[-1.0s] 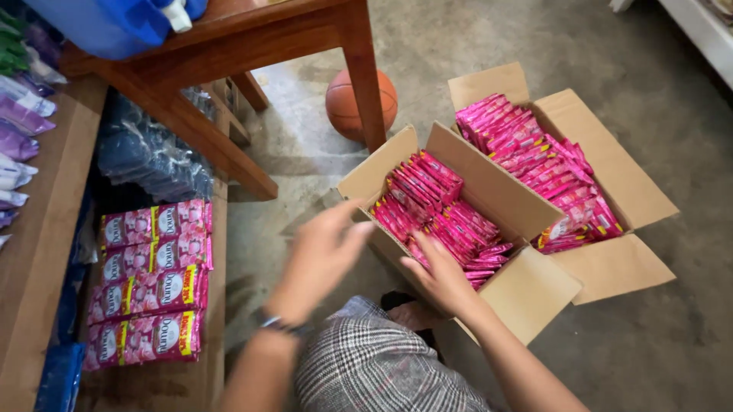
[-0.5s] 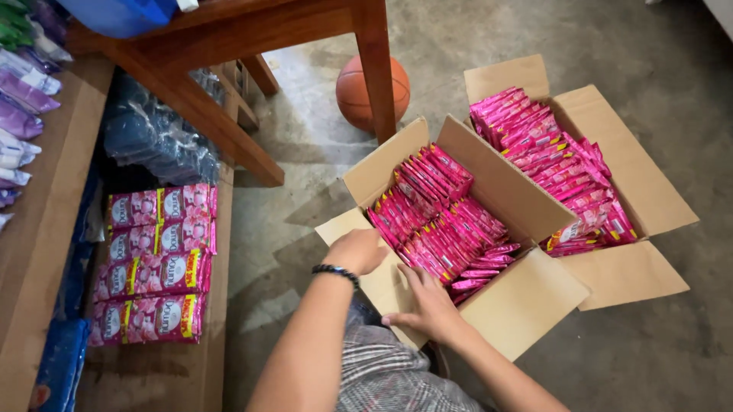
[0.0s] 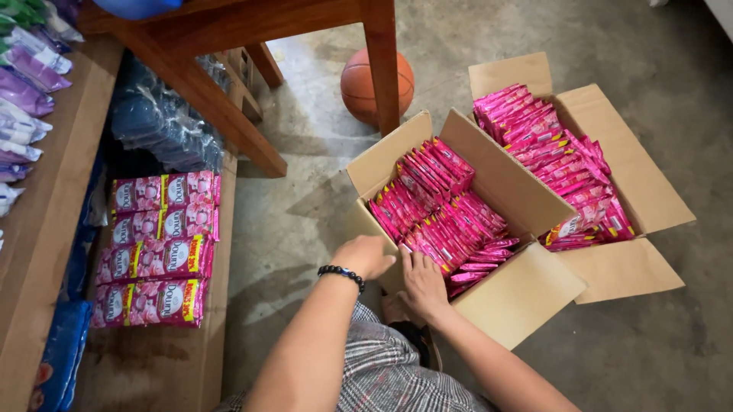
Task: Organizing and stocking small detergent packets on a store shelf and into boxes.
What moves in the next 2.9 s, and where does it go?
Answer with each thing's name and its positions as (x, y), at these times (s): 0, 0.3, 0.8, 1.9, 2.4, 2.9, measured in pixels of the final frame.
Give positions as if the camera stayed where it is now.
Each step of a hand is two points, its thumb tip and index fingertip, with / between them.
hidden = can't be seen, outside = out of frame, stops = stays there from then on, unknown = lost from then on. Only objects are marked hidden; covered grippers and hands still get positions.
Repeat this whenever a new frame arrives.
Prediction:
bunch of pink detergent packets: (435, 172) (435, 172) (435, 172) (426, 181) (426, 184) (424, 191)
left hand: (391, 261)/(380, 249) (396, 256)/(385, 245) (399, 253)/(389, 243) (406, 244)/(396, 229) (403, 246)/(392, 234) (398, 228)/(383, 179)
right hand: (397, 296)/(404, 244) (411, 274)/(403, 243) (403, 289)/(406, 249) (426, 216)/(434, 187) (452, 186)/(469, 163) (443, 213)/(436, 193)

